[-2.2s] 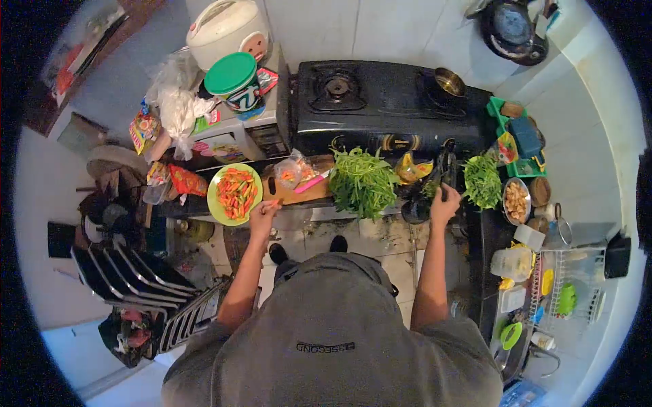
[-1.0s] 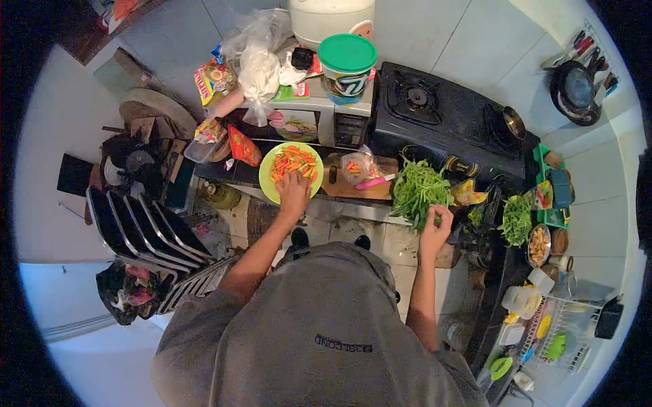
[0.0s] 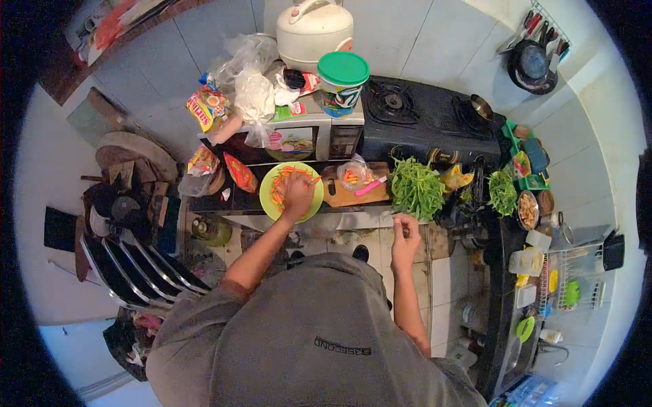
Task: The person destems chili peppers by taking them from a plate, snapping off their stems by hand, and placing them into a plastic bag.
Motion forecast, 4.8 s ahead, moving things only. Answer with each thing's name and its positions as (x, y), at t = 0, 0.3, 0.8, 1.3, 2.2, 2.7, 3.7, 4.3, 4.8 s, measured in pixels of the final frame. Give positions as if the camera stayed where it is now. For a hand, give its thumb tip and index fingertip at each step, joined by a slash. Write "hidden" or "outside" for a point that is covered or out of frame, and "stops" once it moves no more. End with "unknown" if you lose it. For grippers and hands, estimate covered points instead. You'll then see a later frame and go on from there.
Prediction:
orange-red chili pepper: (316, 180) (331, 193) (325, 192) (344, 186) (400, 181) (399, 167) (347, 183) hidden hidden
left hand: (310, 184)/(307, 182) (330, 195)/(335, 196) (323, 202)/(322, 198) (338, 188)/(340, 180) (395, 185)/(400, 177) (394, 170)/(399, 162) (351, 184)/(346, 181) (324, 191)/(320, 187) (312, 194)/(308, 191)
right hand: (398, 220)/(399, 219) (347, 206)/(347, 201) (328, 198)/(330, 195) (347, 191)/(350, 187) (408, 190)/(409, 184) (462, 173)/(464, 172) (473, 199)/(474, 198) (471, 198)/(472, 196) (442, 185)/(442, 183)

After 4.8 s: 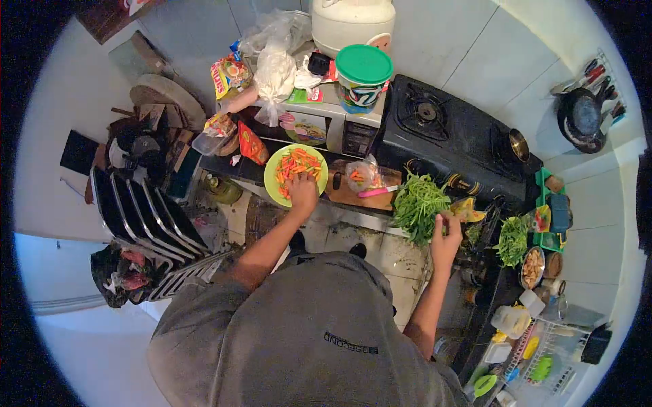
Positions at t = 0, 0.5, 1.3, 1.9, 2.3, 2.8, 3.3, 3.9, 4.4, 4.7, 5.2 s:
yellow-orange chili pepper: hidden (309, 181) (287, 197) (285, 200) (308, 198) (322, 174) (349, 180) (351, 182) hidden hidden hidden
left hand: (313, 183)/(310, 179) (313, 181)/(315, 183) (290, 198)/(290, 199) (289, 207)/(293, 199) (313, 204)/(316, 198) (327, 177)/(326, 173) (354, 183)/(352, 178) (350, 185)/(349, 179) (311, 192)/(306, 183) (312, 191)/(308, 184) (314, 186)/(311, 183)
right hand: (442, 217)/(444, 215) (339, 199)/(340, 195) (285, 204)/(292, 206) (290, 209)/(296, 211) (318, 210)/(323, 211) (397, 214)/(399, 218) (435, 231)/(435, 233) (484, 240)/(486, 240) (462, 227)/(465, 226) (459, 221)/(461, 220) (445, 228)/(447, 227)

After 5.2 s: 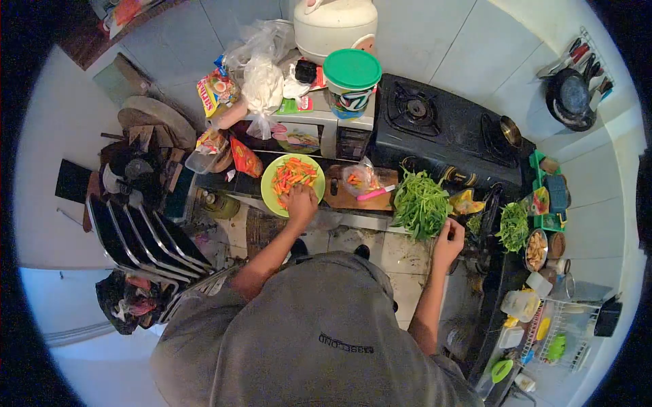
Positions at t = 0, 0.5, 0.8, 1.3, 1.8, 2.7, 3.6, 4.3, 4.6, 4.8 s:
orange-red chili pepper: hidden (340, 177) (366, 192) (360, 197) (358, 206) (385, 223) (361, 199) (350, 191) (345, 181) (347, 179)
left hand: (312, 194)/(309, 192) (340, 180)/(339, 179) (365, 191)/(363, 188) (357, 203)/(358, 195) (355, 213)/(356, 204) (380, 227)/(382, 222) (358, 200)/(359, 195) (352, 191)/(351, 189) (352, 183)/(349, 181) (355, 180)/(352, 178)
right hand: (447, 223)/(449, 222) (389, 205)/(392, 198) (367, 204)/(371, 196) (362, 204)/(368, 202) (362, 208)/(361, 216) (391, 224)/(389, 236) (483, 216)/(474, 222) (489, 219)/(487, 217) (487, 227)/(490, 225) (476, 233)/(477, 232)

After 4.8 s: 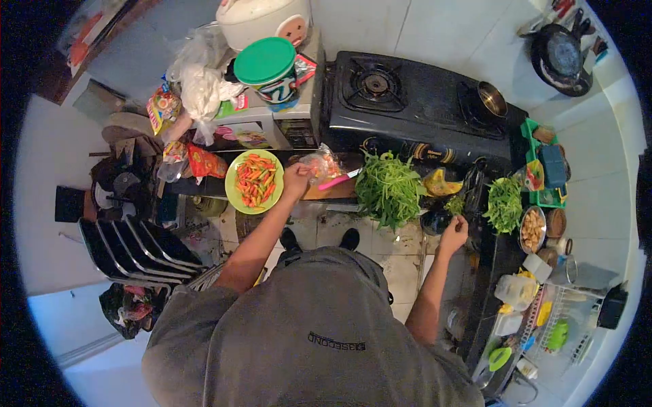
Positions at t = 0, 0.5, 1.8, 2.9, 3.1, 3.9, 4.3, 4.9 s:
orange-red chili pepper: hidden hidden (277, 201) (327, 214) (344, 217) (375, 219) (334, 189) (310, 173)
left hand: (313, 170)/(310, 168) (268, 192)/(260, 186) (278, 204)/(275, 202) (324, 213)/(330, 211) (342, 212)/(347, 211) (370, 213)/(375, 213) (330, 188)/(334, 186) (315, 175)/(312, 170)
right hand: (455, 217)/(457, 216) (424, 208)/(422, 206) (281, 203)/(284, 197) (331, 220)/(333, 220) (348, 222)/(349, 222) (380, 224)/(377, 227) (429, 214)/(426, 215) (460, 215)/(462, 214)

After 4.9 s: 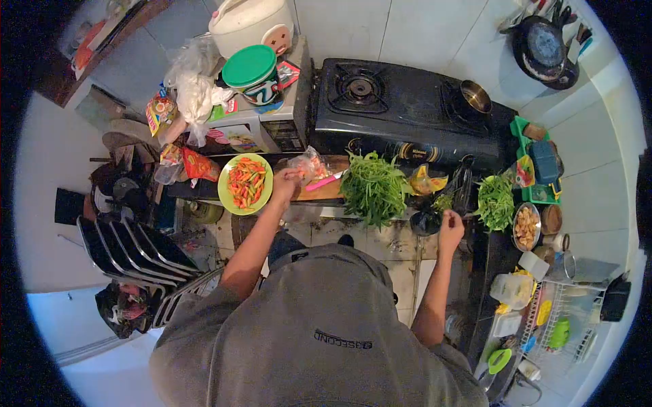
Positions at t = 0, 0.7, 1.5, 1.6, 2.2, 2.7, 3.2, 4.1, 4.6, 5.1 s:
orange-red chili pepper: hidden hidden hidden hidden (215, 202) (199, 205) (218, 202) (288, 178) (288, 173) hidden
left hand: (301, 176)/(299, 172) (299, 175)/(299, 168) (255, 194)/(253, 194) (250, 194)/(248, 193) (210, 205)/(216, 199) (194, 206)/(200, 206) (212, 201)/(222, 202) (291, 176)/(290, 177) (289, 175)/(288, 172) (246, 204)/(246, 200)
right hand: (446, 211)/(448, 211) (418, 208)/(419, 207) (313, 192)/(316, 189) (299, 191)/(303, 189) (220, 209)/(224, 210) (202, 207)/(212, 211) (221, 204)/(228, 207) (375, 224)/(372, 229) (450, 206)/(451, 208) (418, 199)/(418, 199)

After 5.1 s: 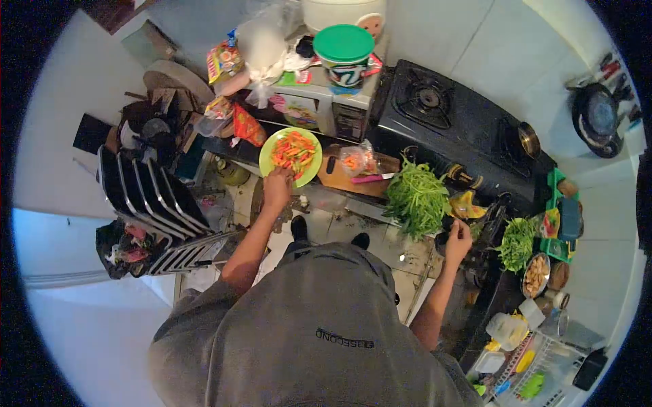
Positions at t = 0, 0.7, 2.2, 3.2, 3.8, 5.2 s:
left hand: (289, 179)/(290, 174) (284, 193)/(288, 182) (329, 184)/(333, 170) (314, 188)/(321, 172) (325, 166)/(329, 160) (302, 171)/(298, 165)
right hand: (457, 221)/(456, 221) (413, 213)/(414, 212) (340, 185)/(343, 183) (329, 183)/(324, 194) (354, 188)/(349, 192) (459, 228)/(462, 227)

